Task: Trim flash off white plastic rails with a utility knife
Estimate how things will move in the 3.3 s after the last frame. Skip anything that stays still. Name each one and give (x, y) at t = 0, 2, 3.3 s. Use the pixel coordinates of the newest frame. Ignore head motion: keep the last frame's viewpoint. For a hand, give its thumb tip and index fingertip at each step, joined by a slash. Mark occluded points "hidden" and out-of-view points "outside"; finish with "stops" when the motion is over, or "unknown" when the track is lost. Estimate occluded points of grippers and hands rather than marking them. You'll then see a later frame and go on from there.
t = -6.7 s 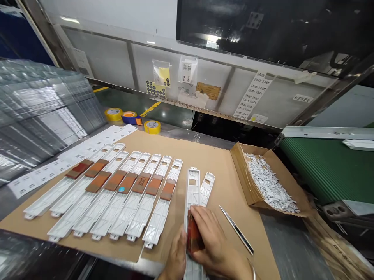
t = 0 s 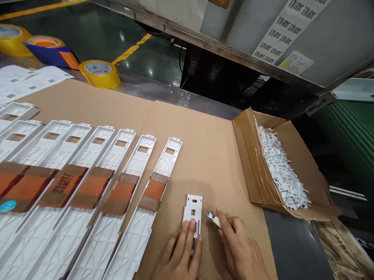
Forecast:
utility knife: (219, 223) (223, 197) (237, 228)
right hand: (222, 232)/(217, 212) (211, 195)/(212, 198) (235, 229)/(229, 215)

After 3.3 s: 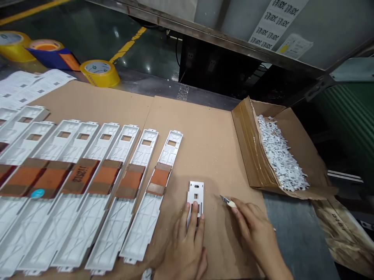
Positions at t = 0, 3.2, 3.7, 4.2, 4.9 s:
utility knife: (237, 208) hidden hidden hidden outside
right hand: (235, 209)/(230, 198) outside outside unknown

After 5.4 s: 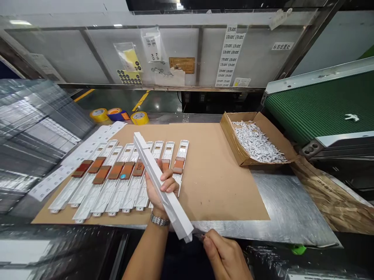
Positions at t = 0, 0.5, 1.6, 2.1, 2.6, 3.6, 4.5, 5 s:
utility knife: (202, 237) (201, 241) (196, 260) (234, 225) (225, 218) (227, 219) (266, 226) (264, 222)
white plastic rail with square hole: (163, 187) (164, 187) (172, 184) (169, 176) (169, 175) (167, 177) (183, 194) (187, 185)
left hand: (149, 169)/(160, 160) (150, 169)/(161, 161) (158, 168)/(172, 160) (179, 178)/(175, 170) (182, 178)/(177, 174) (184, 181)/(177, 176) (186, 192)/(192, 197) (165, 176)/(181, 176)
right hand: (205, 239)/(210, 256) (202, 241)/(209, 260) (198, 257)/(211, 278) (236, 233)/(229, 219) (230, 228)/(227, 213) (232, 230)/(230, 215) (254, 218)/(257, 201) (250, 215)/(241, 204)

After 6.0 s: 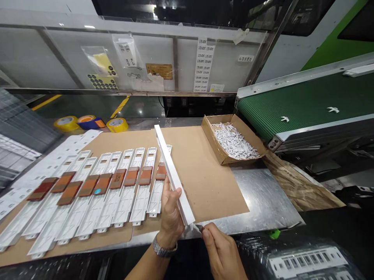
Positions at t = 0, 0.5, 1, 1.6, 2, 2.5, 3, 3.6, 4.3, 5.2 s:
utility knife: (201, 229) (199, 226) (199, 227) (202, 236) (215, 220) (206, 215) (205, 213) (205, 214) (206, 214) (219, 207)
white plastic rail with square hole: (175, 177) (175, 177) (176, 177) (172, 172) (169, 178) (151, 178) (148, 177) (148, 177) (149, 176) (160, 177)
left hand: (182, 186)/(175, 171) (180, 186)/(173, 171) (182, 187)/(175, 172) (182, 182)/(176, 173) (177, 182)/(172, 179) (182, 189)/(163, 181) (185, 187)/(165, 182) (185, 189)/(162, 180) (185, 189)/(163, 179) (189, 191)/(170, 177)
right hand: (204, 231)/(204, 245) (202, 227)/(203, 243) (201, 229)/(206, 246) (206, 238)/(202, 249) (214, 228)/(208, 215) (210, 225)/(207, 211) (208, 222)/(205, 210) (209, 223)/(206, 211) (209, 223)/(206, 211) (221, 215)/(218, 203)

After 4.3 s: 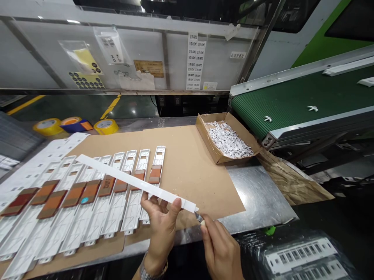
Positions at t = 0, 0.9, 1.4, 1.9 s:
utility knife: (200, 219) (214, 210) (222, 196) (205, 178)
white plastic rail with square hole: (138, 183) (151, 183) (190, 205) hidden
left hand: (177, 194)/(154, 185) (182, 196)/(162, 182) (188, 229)/(186, 211) unknown
right hand: (204, 229)/(201, 215) (217, 218)/(213, 206) (222, 203)/(219, 190) (207, 181)/(204, 175)

